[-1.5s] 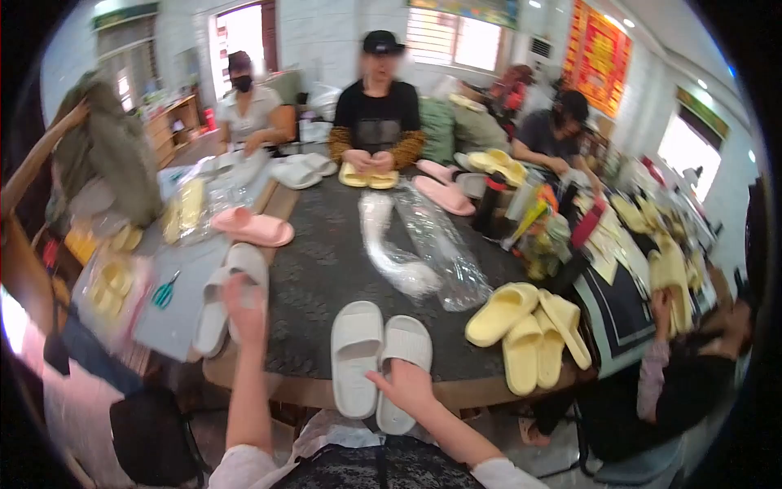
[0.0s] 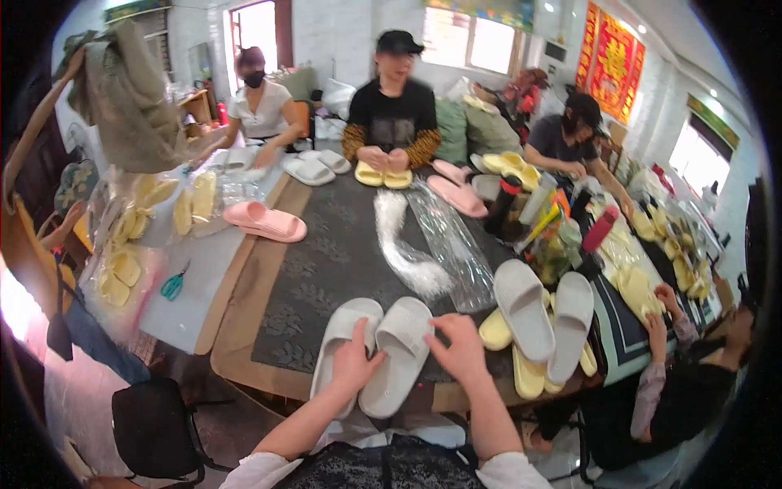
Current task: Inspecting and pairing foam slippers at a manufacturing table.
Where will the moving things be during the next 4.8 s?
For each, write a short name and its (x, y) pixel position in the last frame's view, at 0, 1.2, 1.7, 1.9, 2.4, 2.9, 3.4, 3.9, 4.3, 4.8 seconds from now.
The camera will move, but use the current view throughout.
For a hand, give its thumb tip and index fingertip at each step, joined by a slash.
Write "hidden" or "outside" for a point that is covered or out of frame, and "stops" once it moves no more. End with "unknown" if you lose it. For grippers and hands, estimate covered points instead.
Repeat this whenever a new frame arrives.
grey foam slipper: (345, 348) (372, 367) (375, 372) (379, 372) stops
grey foam slipper: (396, 355) (425, 374) (417, 380) (420, 382) (420, 381) (420, 385) (421, 391) (424, 386) (421, 386) (426, 378)
left hand: (384, 354)/(360, 318) (419, 363)/(391, 321) (393, 323)/(385, 309) (398, 318)/(395, 314) (402, 309)/(403, 308) stops
right hand: (429, 340)/(435, 322) (407, 314)/(412, 315) (421, 301)/(422, 302) (428, 302)/(430, 303) (424, 302)/(427, 290) (411, 310)/(409, 298) (415, 314)/(417, 312) (418, 311)/(419, 310) (416, 312)/(417, 312) (422, 310)/(423, 310)

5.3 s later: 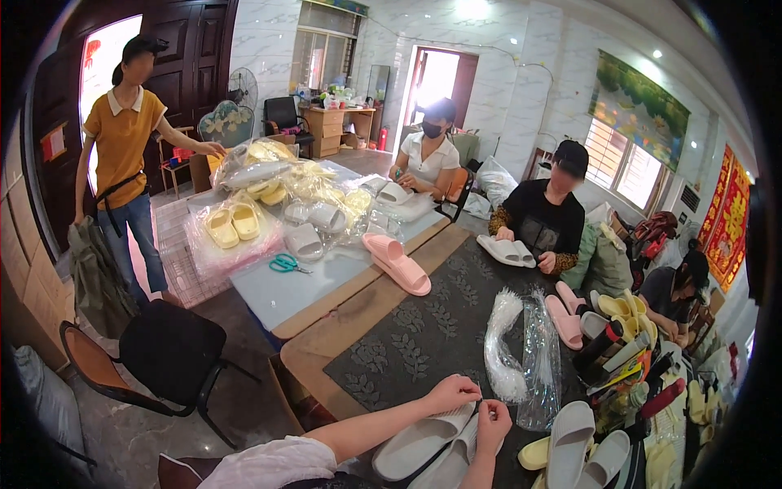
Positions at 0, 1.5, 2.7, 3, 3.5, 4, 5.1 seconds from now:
grey foam slipper: (420, 443) (426, 435) (430, 423) (423, 426) (422, 441) stops
grey foam slipper: (453, 465) (447, 466) (466, 451) (461, 454) (467, 464) stops
pink foam slipper: (390, 257) (390, 257) (392, 256) (396, 268) (407, 377) (393, 373) (402, 377)
pink foam slipper: (406, 273) (406, 273) (409, 275) (406, 292) (446, 372) (434, 372) (442, 372)
left hand: (477, 398)/(478, 395) (460, 439)/(478, 403) (419, 277)/(409, 263) (409, 297)/(404, 279) (385, 409)/(399, 392) (402, 396)/(396, 388) (472, 464)/(499, 439)
right hand: (485, 405)/(486, 405) (493, 403)/(493, 405) (438, 439)/(444, 453) (435, 444)/(444, 455) (640, 398)/(647, 360) (493, 467)/(507, 413) (537, 354)/(536, 359)

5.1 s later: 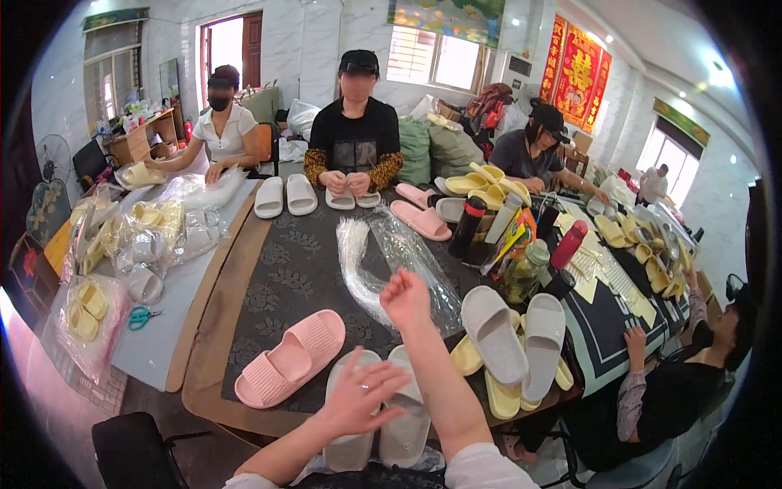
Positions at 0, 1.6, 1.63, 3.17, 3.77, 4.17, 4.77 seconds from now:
grey foam slipper: (351, 410) (502, 331) (506, 328) (494, 342) stops
grey foam slipper: (406, 410) (545, 303) (548, 301) (539, 329) stops
pink foam slipper: (274, 372) (274, 384) (278, 385) (340, 366) (341, 389) stops
pink foam slipper: (307, 346) (311, 400) (317, 404) (390, 382) (382, 389) (381, 379) (381, 379)
left hand: (403, 412)/(408, 379) (259, 374)/(241, 356) (268, 377)/(250, 356) (348, 359)/(329, 341) (350, 379)/(350, 350) (352, 378)/(357, 364) (355, 378)/(357, 366)
right hand: (401, 271)/(402, 277) (532, 328)/(541, 325) (535, 323)/(543, 322) (373, 389)/(393, 372) (396, 384)/(395, 379) (411, 333)/(416, 327) (477, 361)/(473, 364)

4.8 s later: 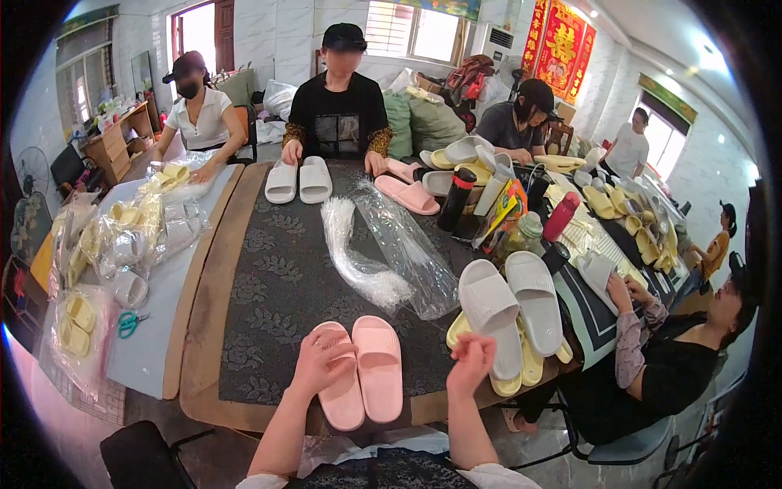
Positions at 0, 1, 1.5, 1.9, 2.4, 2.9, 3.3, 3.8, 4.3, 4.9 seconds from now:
thin plastic loop tie: (450, 335) (368, 390) (374, 412) (346, 370) (336, 358) (336, 358) (337, 359) (334, 358) (340, 371) (424, 371)
left hand: (353, 363)/(355, 351) (364, 397)/(368, 391) (319, 367)/(317, 362) (314, 340)/(321, 324) (313, 336)/(318, 331) (319, 339)/(327, 334) (329, 340)/(335, 332) (319, 341)/(313, 337) (301, 307)/(302, 310) (317, 309)/(321, 311)
right hand: (477, 339)/(473, 342) (372, 393)/(372, 376) (376, 415)/(384, 416) (343, 371)/(351, 372) (338, 366)/(345, 366) (337, 366)/(345, 365) (338, 366)/(345, 366) (337, 367)/(344, 366) (361, 383)/(365, 381) (455, 372)/(451, 375)

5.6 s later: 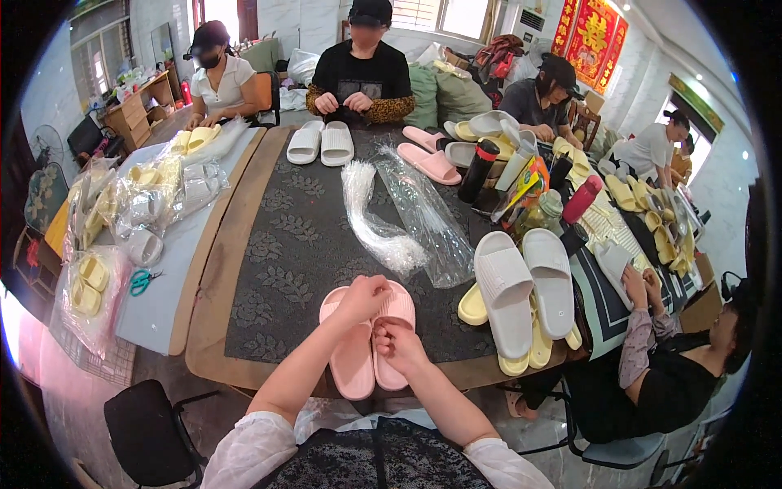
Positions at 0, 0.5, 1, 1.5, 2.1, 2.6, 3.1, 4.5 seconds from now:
thin plastic loop tie: (381, 312) (388, 320) (387, 323) (388, 322) (371, 291) (373, 277) stops
left hand: (389, 293)/(385, 289) (393, 298)/(388, 298) (391, 304)/(389, 303) (391, 307)/(391, 303) (364, 277)/(367, 276) stops
right hand: (382, 324)/(378, 324) (390, 328)/(391, 330) (394, 331)/(389, 330) (396, 334)/(392, 332) (382, 308)/(386, 296) (381, 285)/(380, 285) stops

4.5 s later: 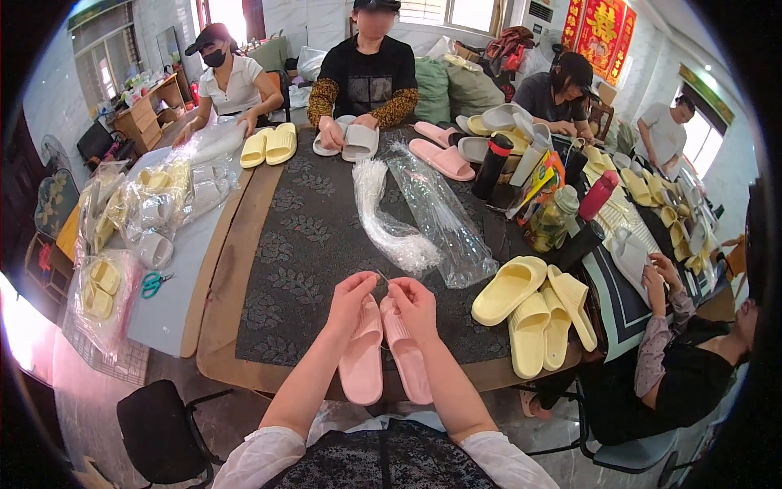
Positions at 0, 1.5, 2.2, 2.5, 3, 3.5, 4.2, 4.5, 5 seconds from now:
left hand: (373, 278)/(377, 275) (374, 278)/(378, 276) (384, 291)/(387, 290) stops

